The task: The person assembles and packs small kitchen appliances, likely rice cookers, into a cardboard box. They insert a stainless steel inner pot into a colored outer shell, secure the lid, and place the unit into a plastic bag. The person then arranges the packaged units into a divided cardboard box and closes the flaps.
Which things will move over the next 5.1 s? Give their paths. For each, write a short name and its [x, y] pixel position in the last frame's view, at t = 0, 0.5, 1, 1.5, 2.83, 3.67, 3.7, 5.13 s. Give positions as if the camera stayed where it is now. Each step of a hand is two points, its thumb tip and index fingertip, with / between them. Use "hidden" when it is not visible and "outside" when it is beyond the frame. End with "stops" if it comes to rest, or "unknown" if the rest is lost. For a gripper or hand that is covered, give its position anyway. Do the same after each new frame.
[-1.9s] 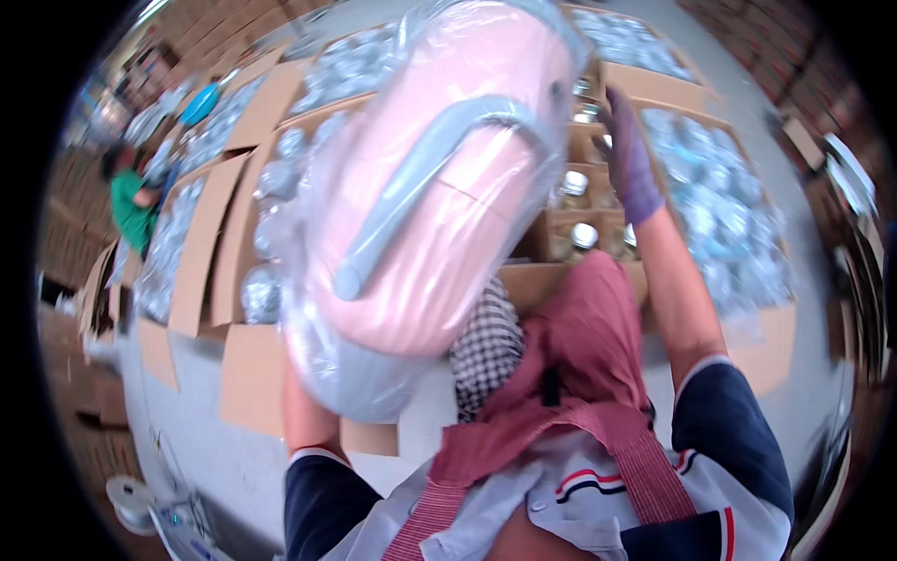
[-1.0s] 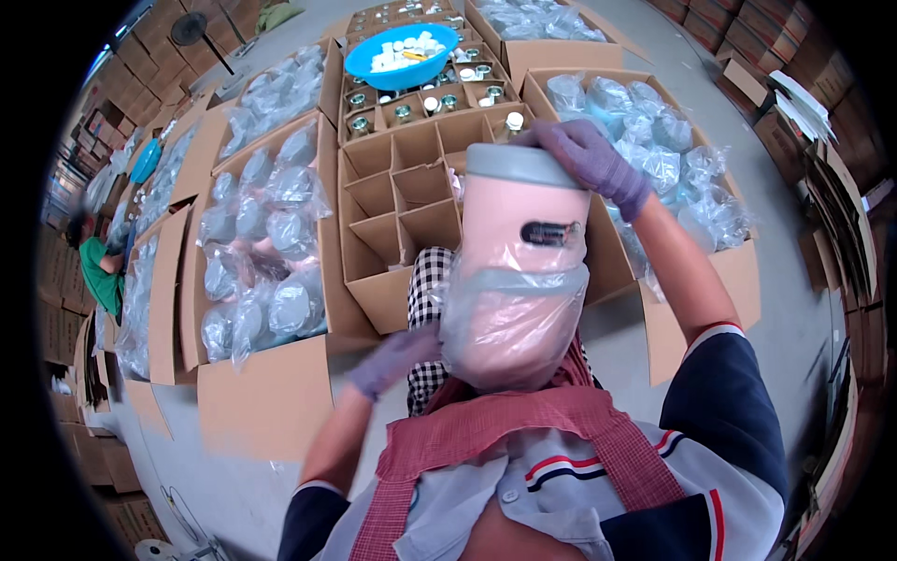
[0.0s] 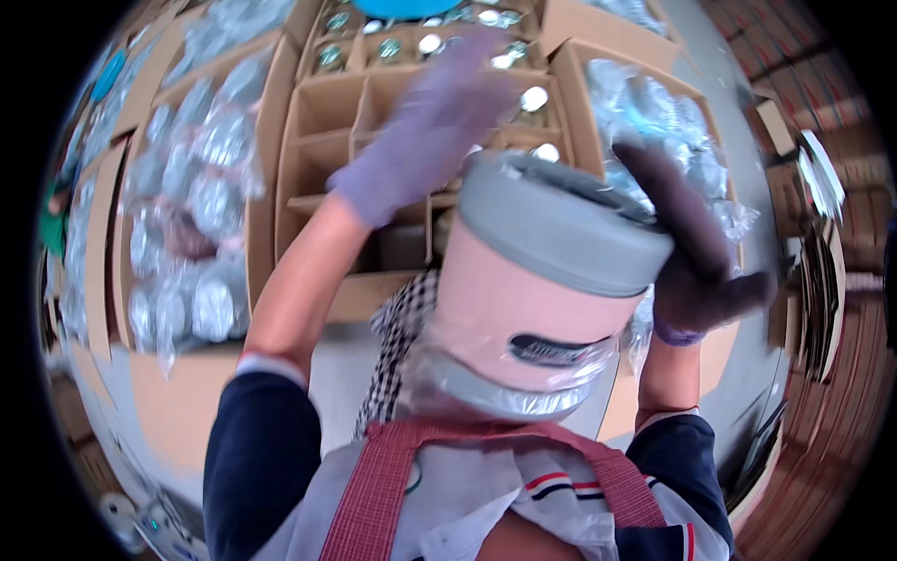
pink thermos shell: [533, 316] [531, 304] [531, 304] [435, 359] [476, 394] [480, 375] [476, 380] [119, 293]
grey thermos base: [563, 217] [590, 135] [591, 172] [588, 244] [488, 277] [512, 257] [497, 264] [212, 221]
silver glass liner: [469, 157] [462, 166] [559, 88] [436, 234] hidden hidden hidden hidden
clear plastic bag: [498, 372] [498, 372] [498, 372] [498, 372] [462, 428] [462, 416] [460, 418] [113, 300]
left hand: [544, 164]/[573, 87] [506, 118]/[505, 98] [562, 135]/[633, 94] [399, 299]/[488, 206] [420, 364]/[458, 241] [484, 259]/[494, 196] [432, 235]/[455, 190] [125, 352]/[119, 336]
right hand: [703, 190]/[624, 143] [612, 143]/[631, 126] [596, 127]/[579, 98] [563, 197]/[490, 157] [638, 291]/[550, 252] [694, 203]/[531, 183] [702, 281]/[524, 204] [258, 150]/[264, 167]

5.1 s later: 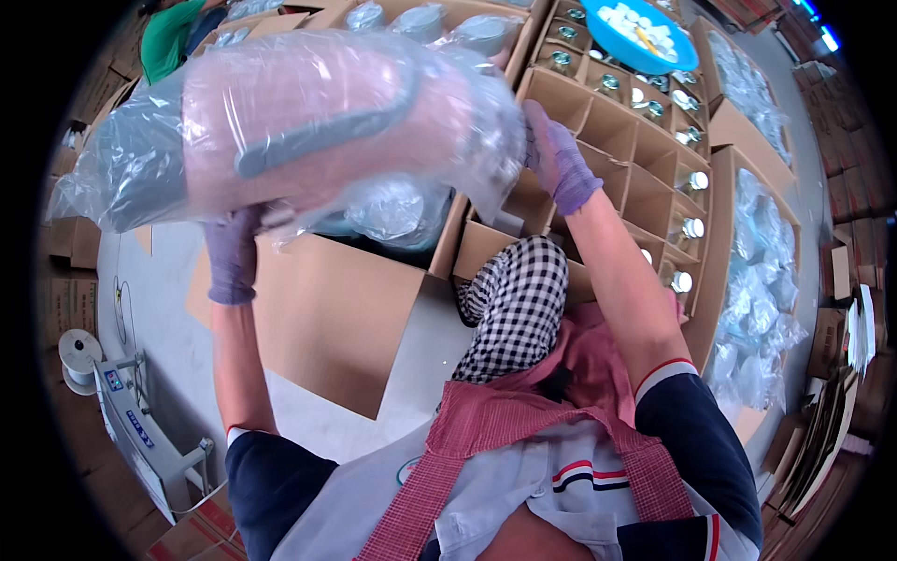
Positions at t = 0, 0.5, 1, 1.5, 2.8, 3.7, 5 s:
pink thermos shell: [301, 129] [361, 134] [368, 126] stops
clear plastic bag: [280, 133] [358, 130] [365, 122] stops
pink thermos shell: [442, 128] [442, 128] [442, 128] [440, 154] [693, 395] [723, 285] [686, 280]
grey thermos base: hidden hidden hidden hidden [730, 265] [740, 238] [711, 220]
clear plastic bag: [443, 124] [443, 124] [443, 124] [437, 151] [612, 393] hidden [571, 372]
left hand: [254, 196]/[251, 177] [338, 161]/[334, 152] [417, 118]/[427, 111] [418, 146]/[422, 136] [507, 406]/[534, 372] [740, 212]/[752, 201] [725, 161]/[733, 136]
right hand: [527, 105]/[508, 120] [499, 109]/[495, 106] [460, 102]/[447, 86] [467, 113]/[451, 91] [777, 262]/[741, 242] [745, 223]/[728, 195] [785, 233]/[739, 206]

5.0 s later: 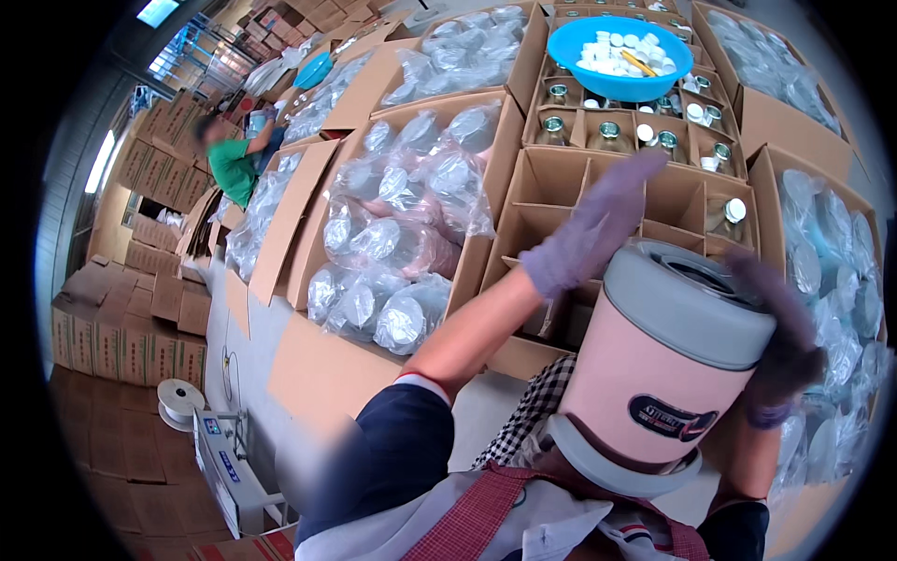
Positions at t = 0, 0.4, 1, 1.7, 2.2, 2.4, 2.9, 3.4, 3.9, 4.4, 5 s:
pink thermos shell: [652, 386] [643, 396] [624, 391] [624, 391] [601, 431] [621, 402] [621, 402] [621, 402] [621, 402] [621, 402] [603, 407]
grey thermos base: [690, 299] [689, 299] [740, 276] [750, 306] [764, 364] [739, 292] [684, 196] [658, 219] [626, 227] [670, 186] [707, 349]
silver glass liner: hidden hidden hidden [711, 158] [632, 367] [636, 364] [647, 356] [647, 356] [647, 356] [647, 356] hidden
clear plastic bag: [547, 446] [547, 446] [547, 446] [547, 446] [547, 446] hidden hidden hidden hidden hidden [590, 495]
left hand: [660, 219]/[684, 166] [608, 197]/[652, 194] [656, 247]/[657, 238] [758, 62]/outside [610, 439]/[700, 414] [702, 469]/[771, 421] [693, 180]/[658, 139] [664, 188]/[652, 168] [653, 246]/[643, 236] [636, 221]/[636, 205] [648, 358]/[689, 231]
right hand: [808, 290]/[736, 263] [819, 227]/[795, 189] [783, 297]/[766, 287] [823, 345]/[827, 226] [770, 408]/[700, 315] [727, 310]/[714, 278] [701, 205]/[710, 186] [673, 205]/[674, 191] [642, 239]/[644, 236] [654, 204]/[660, 195] [822, 300]/[747, 261]

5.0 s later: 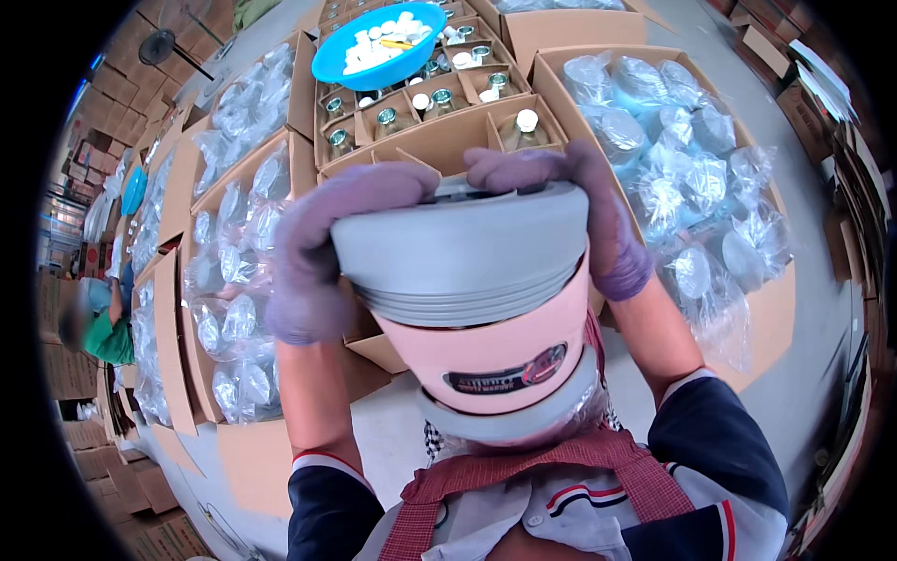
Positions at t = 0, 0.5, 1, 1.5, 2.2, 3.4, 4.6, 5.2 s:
pink thermos shell: [493, 351] [503, 383] [504, 344] [503, 390] [484, 327] [620, 461] [578, 484] [438, 308]
grey thermos base: [462, 245] [491, 290] [468, 268] [468, 305] [451, 277] [674, 540] [666, 492] [545, 293]
clear plastic bag: [533, 428] [523, 425] [516, 423] [512, 432] [505, 447] [465, 535] outside [422, 331]
left hand: [371, 283]/[396, 167] [443, 351]/[452, 279] [399, 272]/[436, 268] [370, 311]/[415, 284] [306, 268]/[343, 216] outside unknown
right hand: [584, 132]/[490, 153] [561, 241]/[523, 254] [516, 200]/[525, 235] [555, 232]/[546, 258] [585, 167]/[505, 170] [722, 478]/[684, 484] [779, 513]/[806, 470] [555, 252]/[539, 227]

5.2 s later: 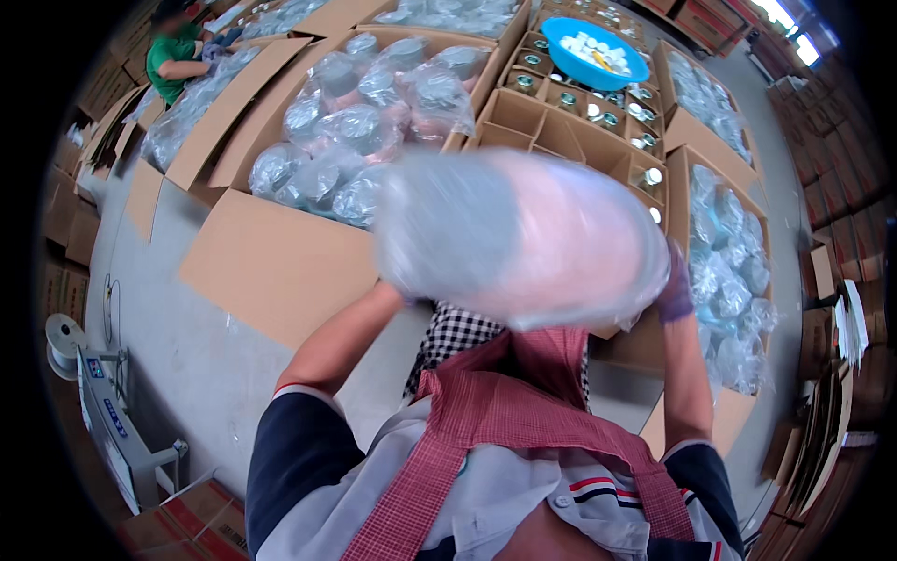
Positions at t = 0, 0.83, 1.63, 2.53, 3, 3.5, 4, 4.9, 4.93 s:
pink thermos shell: [526, 238] [421, 114] [428, 121] [426, 134] stops
clear plastic bag: [516, 238] [421, 104] [426, 119] [430, 132] stops
light blue thermos shell: [703, 290] [703, 290] [703, 290] [703, 290] [703, 290] [654, 335] [720, 330] [628, 328] [620, 319]
grey thermos base: hidden hidden hidden hidden hidden hidden hidden [690, 246] [678, 233]
clear plastic bag: [704, 289] [704, 289] [704, 289] [704, 289] [704, 289] [655, 334] [726, 317] [587, 327] [584, 323]
left hand: [455, 257]/[465, 223] [392, 152]/[390, 149] [445, 88]/[452, 80] [426, 137]/[421, 120] [697, 319]/[710, 306] [639, 369]/[640, 372] [695, 353]/[701, 360] [548, 324]/[558, 268] [561, 313]/[567, 248]
right hand: [647, 253]/[647, 233] [433, 102]/[439, 59] [438, 102]/[440, 85] [651, 276]/[666, 263] [635, 365]/[645, 356] [617, 436]/[631, 432] [637, 411]/[667, 409] [702, 210]/[688, 222] [689, 196]/[677, 213]

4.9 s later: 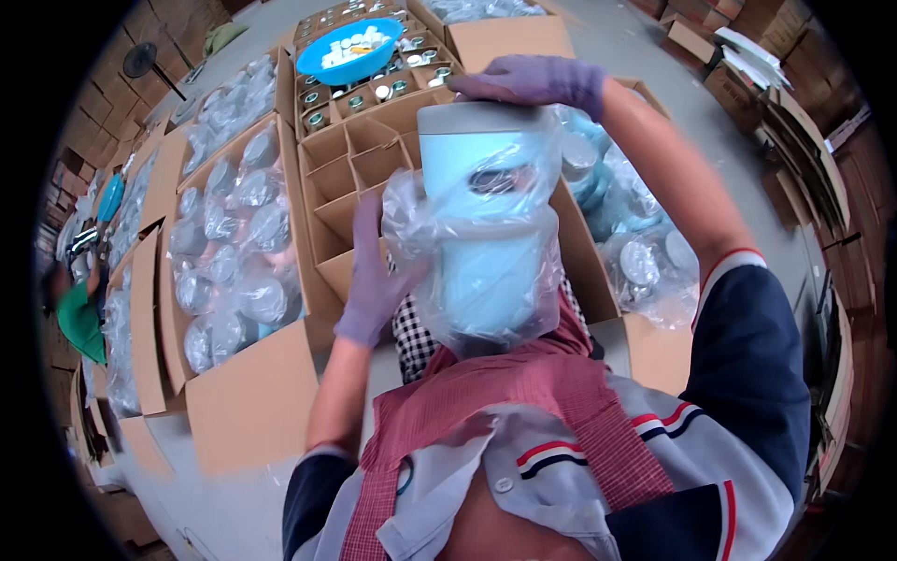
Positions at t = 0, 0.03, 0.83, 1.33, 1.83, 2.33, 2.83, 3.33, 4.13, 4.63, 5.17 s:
light blue thermos shell: [488, 224] [479, 224] [477, 180] [459, 167] [433, 259] [433, 259] [466, 226] [475, 216] [482, 253] [476, 211] [480, 193]
grey thermos base: [484, 118] [467, 119] [467, 112] [440, 106] [395, 152] [395, 144] [396, 136] [396, 127] [482, 118] [476, 95] [470, 83]
silver glass liner: hidden hidden hidden hidden hidden [436, 24] [464, 149] [474, 202] hidden hidden hidden
clear plastic bag: [476, 252] [468, 252] [523, 201] [532, 176] [532, 176] [532, 176] [532, 176] [517, 202] [488, 252] [491, 247] [489, 240]
left hand: [441, 279]/[411, 233] [442, 262]/[400, 214] [418, 115]/[429, 94] [363, 68]/[383, 56] [365, 133]/[368, 137] [382, 26]/[439, 21] [440, 145]/[485, 96] [383, 126]/[364, 107] [466, 135]/[471, 108] [452, 93]/[465, 77] [417, 75]/[439, 65]
right hand: [452, 87]/[472, 104] [437, 88]/[460, 106] [488, 99]/[477, 90] [475, 67]/[455, 73] [494, 194]/[488, 177] [437, 66]/[463, 47] [514, 63]/[450, 91] [465, 99]/[464, 109] [528, 90]/[502, 116] [530, 35]/[475, 58] [524, 38]/[488, 57]

